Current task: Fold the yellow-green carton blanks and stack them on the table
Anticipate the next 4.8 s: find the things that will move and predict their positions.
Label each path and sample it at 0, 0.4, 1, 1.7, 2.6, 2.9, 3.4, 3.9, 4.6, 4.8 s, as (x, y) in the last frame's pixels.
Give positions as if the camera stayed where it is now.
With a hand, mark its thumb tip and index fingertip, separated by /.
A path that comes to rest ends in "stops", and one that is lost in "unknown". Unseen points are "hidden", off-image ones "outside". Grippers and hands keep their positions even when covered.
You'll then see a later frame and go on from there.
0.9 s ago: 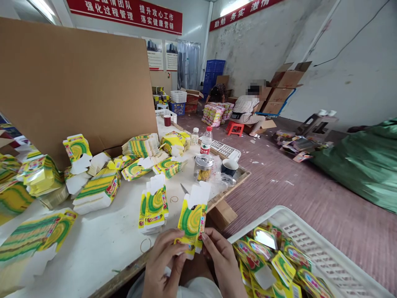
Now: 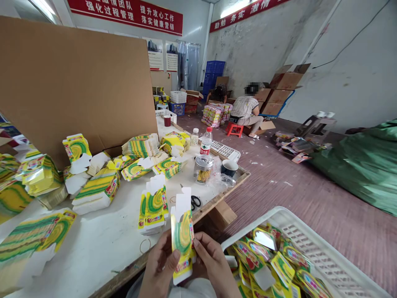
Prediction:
yellow-green carton blank: (182, 237) (183, 237) (183, 238) (182, 247) (183, 247) (179, 247) (178, 247) (178, 247) (179, 243) (180, 243)
left hand: (178, 248)/(180, 227) (181, 248)/(183, 231) (183, 246)/(184, 230) (175, 248)/(181, 231) (180, 251)/(188, 237) (175, 240)/(179, 230) (175, 239)/(178, 230) (174, 235)/(178, 229) (177, 238)/(164, 217) (177, 239)/(166, 219)
right hand: (192, 237)/(189, 246) (192, 237)/(188, 246) (191, 241)/(188, 250) (191, 241)/(188, 252) (187, 250)/(180, 259) (184, 251)/(186, 268) (182, 250)/(182, 263) (181, 250)/(181, 264) (182, 247)/(179, 254) (183, 247)/(179, 254)

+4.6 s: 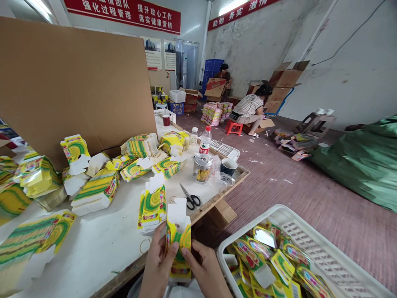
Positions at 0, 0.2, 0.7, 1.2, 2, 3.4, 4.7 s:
yellow-green carton blank: (179, 243) (179, 243) (178, 241) (182, 245) (183, 248) (189, 266) (185, 265)
left hand: (176, 238)/(164, 217) (176, 239)/(165, 219) (174, 237)/(162, 218) (177, 244)/(168, 221) (177, 250)/(174, 227) (184, 262)/(187, 231) (182, 254)/(184, 232)
right hand: (181, 246)/(178, 254) (182, 247)/(178, 254) (186, 244)/(184, 234) (190, 243)/(188, 227) (188, 247)/(188, 225) (199, 236)/(192, 227) (189, 248)/(185, 232)

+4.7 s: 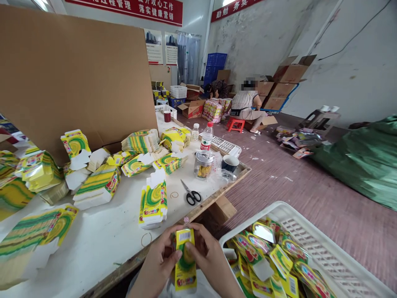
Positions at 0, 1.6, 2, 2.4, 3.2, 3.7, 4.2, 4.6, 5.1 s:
yellow-green carton blank: (185, 259) hidden (247, 252) stops
yellow-green carton blank: hidden hidden (145, 193) (163, 212) (150, 227) (167, 258) (176, 259) (182, 269) (178, 258)
right hand: (189, 242)/(186, 227) (220, 233)/(218, 229) (193, 229)/(190, 227) (170, 208)/(166, 213) (157, 239)/(154, 209) (172, 252)/(173, 240) (192, 251)/(188, 237) (198, 247)/(198, 258) (190, 249)/(191, 225)

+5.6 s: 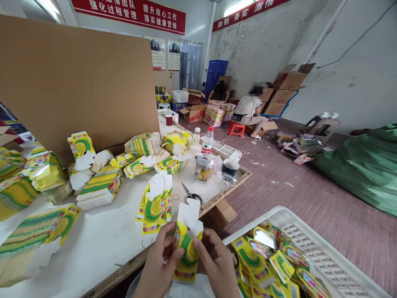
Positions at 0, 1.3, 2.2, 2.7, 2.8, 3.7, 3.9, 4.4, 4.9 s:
yellow-green carton blank: (187, 247) (194, 264) (192, 265) (251, 254) (245, 253) stops
yellow-green carton blank: (153, 208) (153, 208) (153, 208) (153, 208) (154, 203) (174, 241) (170, 248) (173, 245) (175, 243)
left hand: (182, 244)/(176, 223) (188, 264)/(183, 224) (188, 257)/(188, 229) (175, 239)/(174, 214) (162, 232)/(162, 206) (163, 251)/(163, 222) (161, 249)/(176, 234) (172, 237)/(178, 227) (179, 241)/(181, 228)
right hand: (195, 238)/(195, 237) (205, 239)/(197, 231) (200, 239)/(196, 229) (248, 241)/(247, 237) (254, 245)/(254, 239) (186, 238)/(182, 242) (182, 247)/(181, 246) (179, 250)/(177, 247) (186, 243)/(183, 226)

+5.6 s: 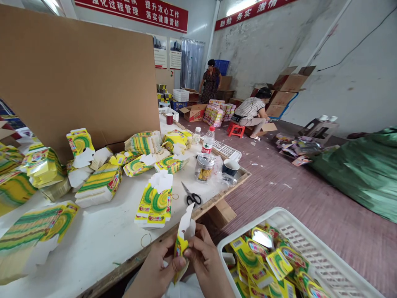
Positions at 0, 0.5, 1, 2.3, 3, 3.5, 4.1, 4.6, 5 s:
yellow-green carton blank: (183, 245) (181, 245) (183, 244) (185, 243) (189, 261) (191, 259) (189, 258) stops
left hand: (186, 254)/(191, 232) (180, 247)/(182, 234) (181, 244)/(182, 225) (181, 243)/(172, 219) (184, 262)/(184, 237) (184, 262)/(181, 221) (183, 251)/(186, 228) stops
right hand: (186, 245)/(180, 256) (187, 237)/(184, 239) (186, 239)/(184, 238) (190, 236)/(193, 228) (198, 234)/(192, 247) (199, 235)/(194, 245) (189, 246)/(186, 228) (189, 241)/(188, 228) (187, 241)/(188, 226)

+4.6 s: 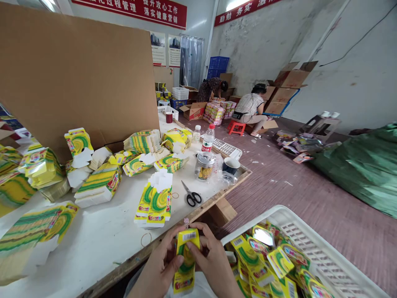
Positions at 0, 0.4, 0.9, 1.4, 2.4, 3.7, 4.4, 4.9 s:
yellow-green carton blank: (186, 260) (187, 260) (188, 261) (190, 259) (189, 262) (191, 269) (246, 253) hidden
yellow-green carton blank: (159, 200) (159, 200) (159, 200) (159, 200) (159, 200) (159, 200) (154, 190) (147, 188)
left hand: (183, 254)/(186, 228) (184, 251)/(186, 226) (185, 252)/(186, 225) (187, 251)/(186, 224) (187, 252)/(186, 226) (188, 250)/(190, 237) (151, 209)/(149, 196) (137, 193)/(134, 194)
right hand: (188, 241)/(188, 228) (187, 241)/(187, 225) (187, 242)/(188, 226) (192, 234)/(189, 220) (190, 234)/(186, 225) (197, 241)/(193, 241) (271, 239)/(270, 234) (218, 228)/(215, 226)

